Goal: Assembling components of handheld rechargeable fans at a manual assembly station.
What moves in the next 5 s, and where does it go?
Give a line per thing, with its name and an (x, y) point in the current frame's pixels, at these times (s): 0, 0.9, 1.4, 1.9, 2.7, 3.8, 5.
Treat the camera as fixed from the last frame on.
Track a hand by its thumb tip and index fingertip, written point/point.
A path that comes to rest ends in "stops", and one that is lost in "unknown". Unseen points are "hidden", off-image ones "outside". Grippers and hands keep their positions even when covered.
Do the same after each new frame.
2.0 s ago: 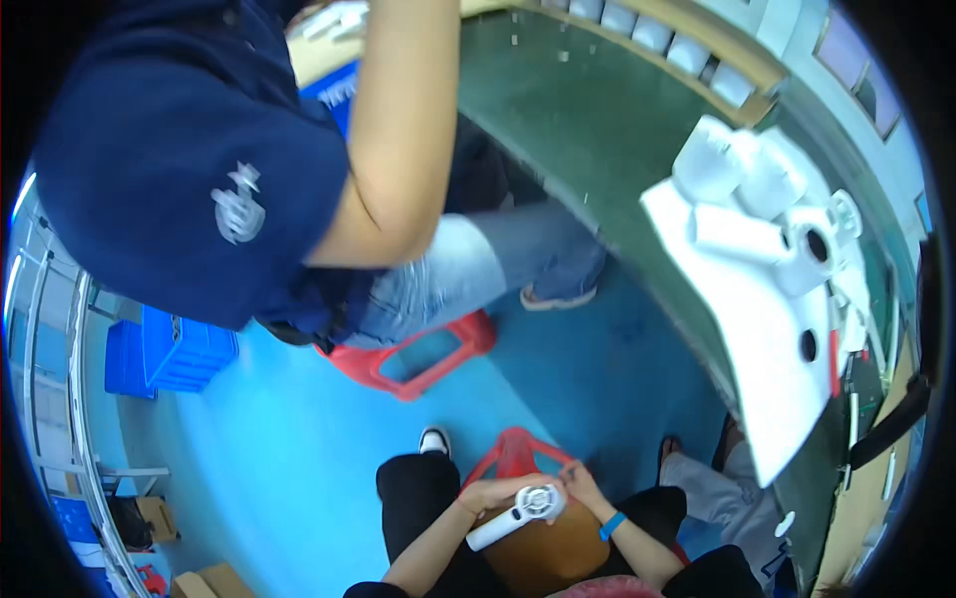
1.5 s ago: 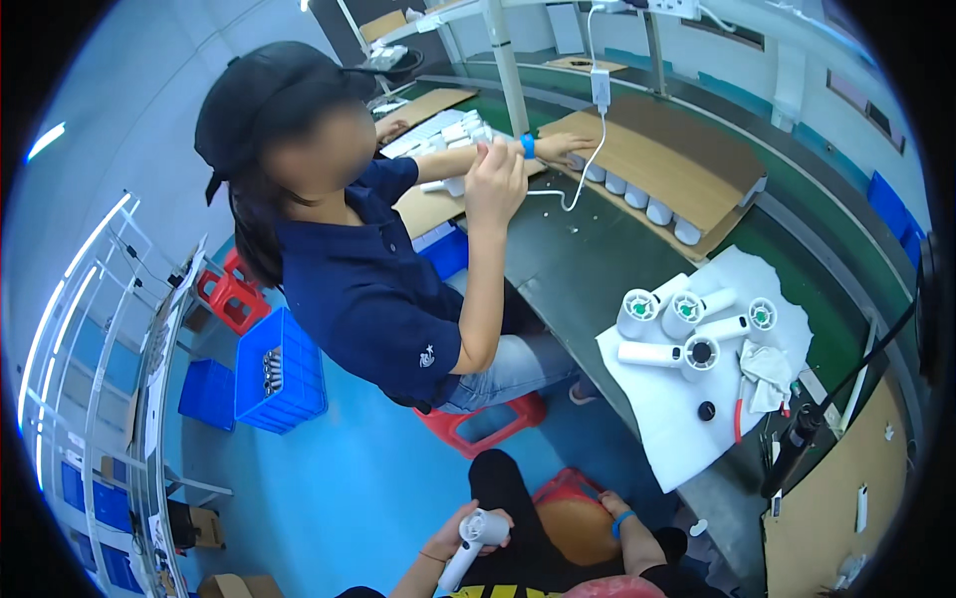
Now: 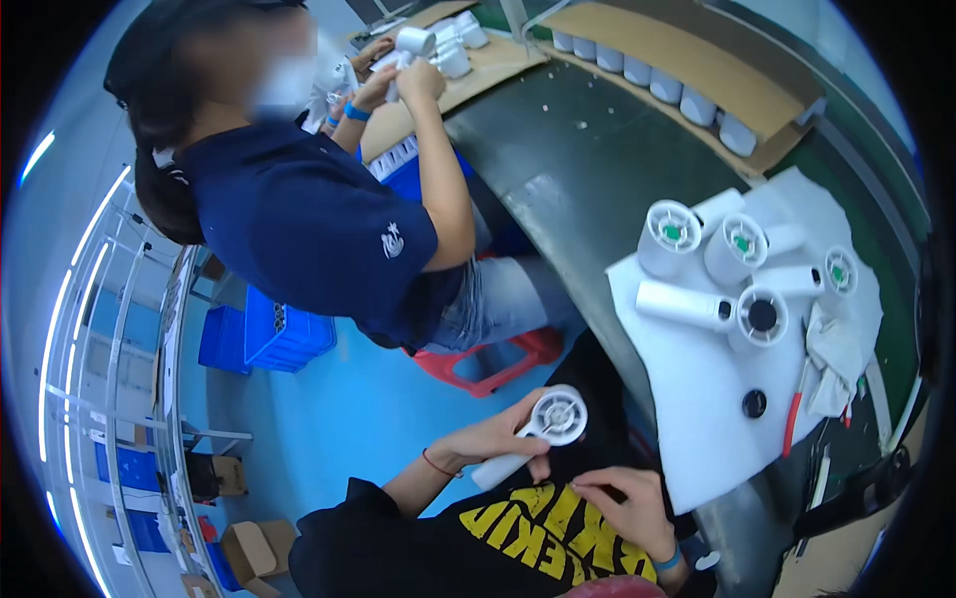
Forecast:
white handheld fan: (541, 429) (557, 427) (558, 420) (563, 427) (583, 423) (663, 455) (712, 445)
round black cap: (754, 402) (754, 402) (754, 402) (754, 402) (754, 402) (754, 402) (773, 475)
left hand: (550, 444)/(567, 397) (569, 458)/(571, 397) (571, 450)/(569, 390) (585, 442)/(572, 397) (577, 437)/(607, 391) (679, 458)/(687, 425) (706, 490)/(705, 372)
right hand: (585, 485)/(583, 475) (579, 438)/(580, 426) (577, 436)/(580, 426) (581, 439)/(583, 431) (586, 505)/(606, 475) (750, 445)/(771, 403) (744, 511)/(794, 435)

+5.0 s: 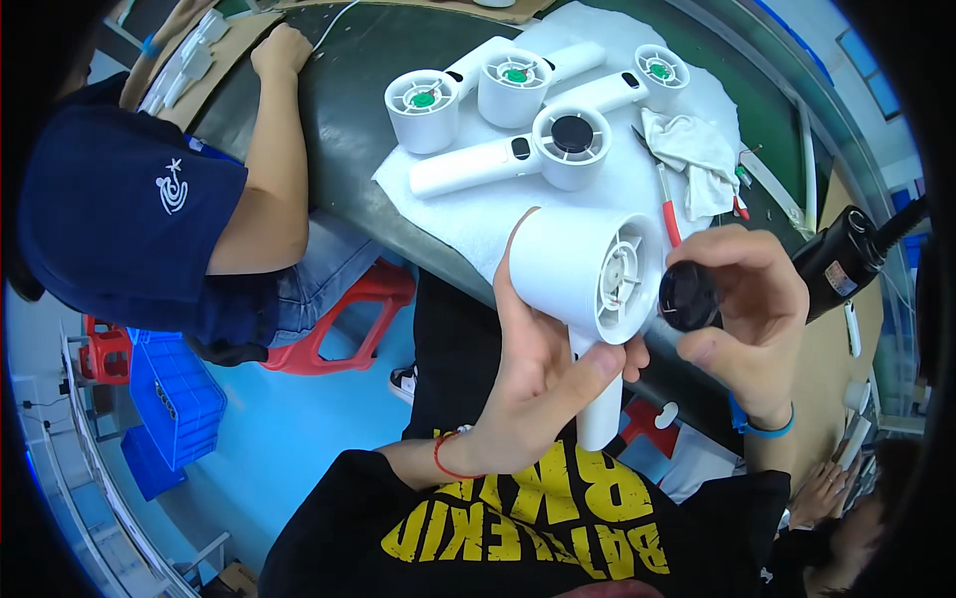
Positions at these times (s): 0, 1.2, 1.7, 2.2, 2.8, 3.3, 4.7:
white handheld fan: (587, 296) (627, 289) (611, 305) (597, 305) (565, 308) (556, 319) (614, 298)
round black cap: (687, 296) (699, 298) (676, 304) (652, 310) (628, 309) (624, 324) hidden
left hand: (611, 350)/(535, 221) (657, 357)/(569, 230) (643, 372)/(558, 251) (626, 361)/(550, 248) (607, 364)/(528, 255) (594, 374)/(504, 263) (647, 400)/(565, 249)
right hand: (675, 354)/(689, 240) (664, 350)/(689, 259) (652, 344)/(665, 265) (651, 345)/(660, 270) (638, 349)/(650, 272) (621, 368)/(644, 292) (626, 398)/(608, 220)

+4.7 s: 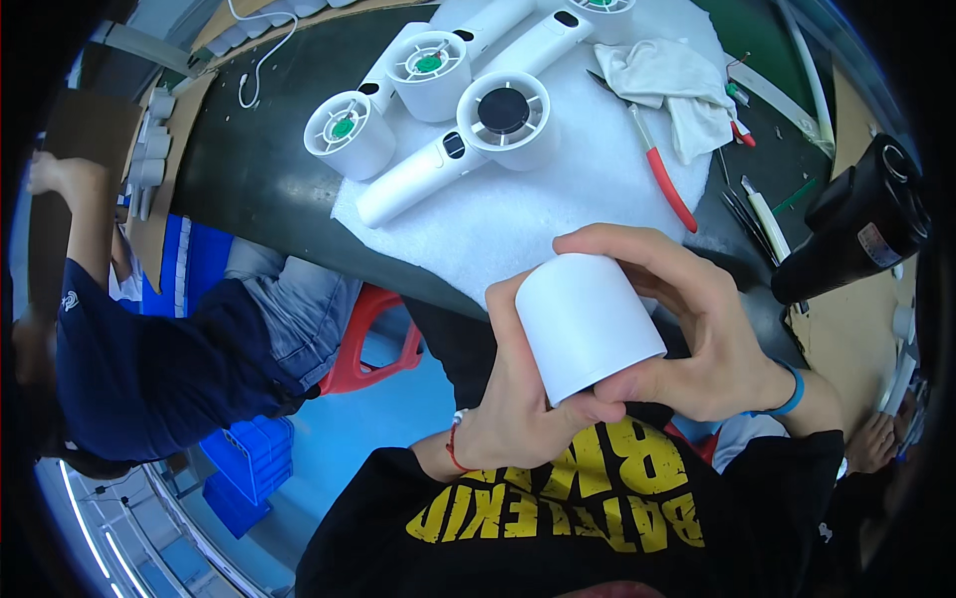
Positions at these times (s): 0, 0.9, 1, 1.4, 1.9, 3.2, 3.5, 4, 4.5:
white handheld fan: (587, 326) (586, 327) (584, 332) (598, 337) (593, 323) (536, 387) (538, 382) (546, 386) (524, 396)
round black cap: hidden (606, 371) (602, 379) (634, 376) (599, 377) (530, 452) (527, 451) (533, 450) (506, 470)
left hand: (625, 419)/(543, 267) (627, 394)/(560, 275) (626, 396)/(558, 272) (639, 412)/(552, 265) (639, 397)/(576, 250) (626, 372)/(577, 273) (624, 410)/(561, 260) (629, 417)/(567, 269) (610, 419)/(567, 286)
right hand: (601, 424)/(570, 246) (590, 402)/(570, 245) (589, 405)/(568, 247) (590, 389)/(576, 253) (605, 372)/(587, 252) (590, 384)/(582, 246) (595, 402)/(562, 260) (588, 408)/(566, 278) (585, 406)/(560, 286)

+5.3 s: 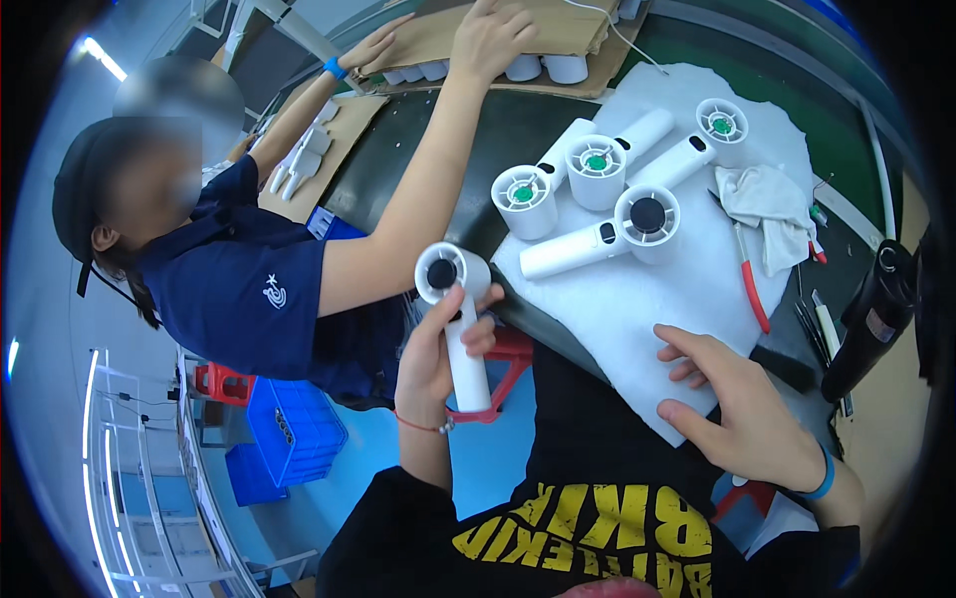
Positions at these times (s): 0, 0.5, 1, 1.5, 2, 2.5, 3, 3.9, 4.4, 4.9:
white handheld fan: (457, 306) (447, 262) (436, 144) (446, 161) stops
white handheld fan with black center: (605, 238) (605, 238) (605, 238) (605, 238) (675, 319) (701, 329) (640, 305) (684, 357) (588, 460) (604, 499)
round black cap: (441, 274) (438, 226) (437, 129) hidden hidden hidden (440, 138) stops
small white oval cap: (739, 480) (739, 480) (739, 480) (739, 480) (739, 480) (739, 480) (739, 480) (739, 480) (739, 480) (588, 342)
left hand: (451, 289)/(481, 280) (461, 245)/(468, 252) (455, 150)/(432, 162) (616, 275)/(603, 219) (679, 349)/(665, 280) (693, 366)/(688, 291) (635, 347)/(647, 279) (670, 377)/(720, 337) (595, 515)/(626, 452) (630, 533)/(643, 500)
right hand: (669, 416)/(663, 335) (669, 413)/(663, 347) (662, 410)/(657, 353) (665, 401)/(655, 354) (738, 311)/(726, 244) (770, 312)/(736, 230) (710, 413)/(737, 293) (714, 420)/(748, 362) (733, 488)/(731, 490) (649, 414)/(653, 449)

